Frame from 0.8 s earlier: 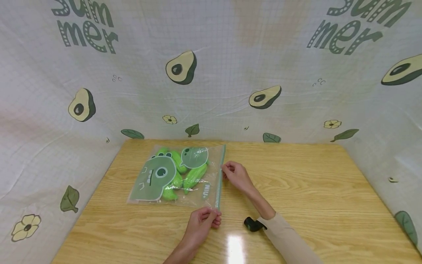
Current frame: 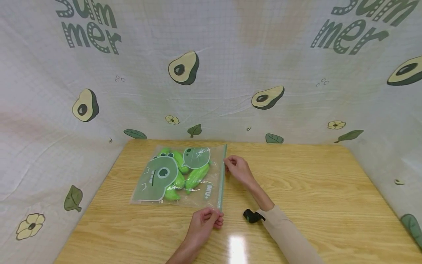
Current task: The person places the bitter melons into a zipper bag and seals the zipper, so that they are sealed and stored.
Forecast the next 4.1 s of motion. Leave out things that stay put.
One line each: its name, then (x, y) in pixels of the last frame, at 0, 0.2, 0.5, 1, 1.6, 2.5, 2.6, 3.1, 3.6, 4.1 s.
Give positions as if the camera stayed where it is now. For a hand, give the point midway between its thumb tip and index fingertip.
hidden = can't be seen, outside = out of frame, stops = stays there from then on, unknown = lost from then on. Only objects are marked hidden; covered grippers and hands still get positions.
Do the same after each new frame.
left hand: (223, 216) (223, 217) (223, 217) (223, 216) (222, 218) (223, 220) (223, 221) (223, 225) (219, 221) (210, 213)

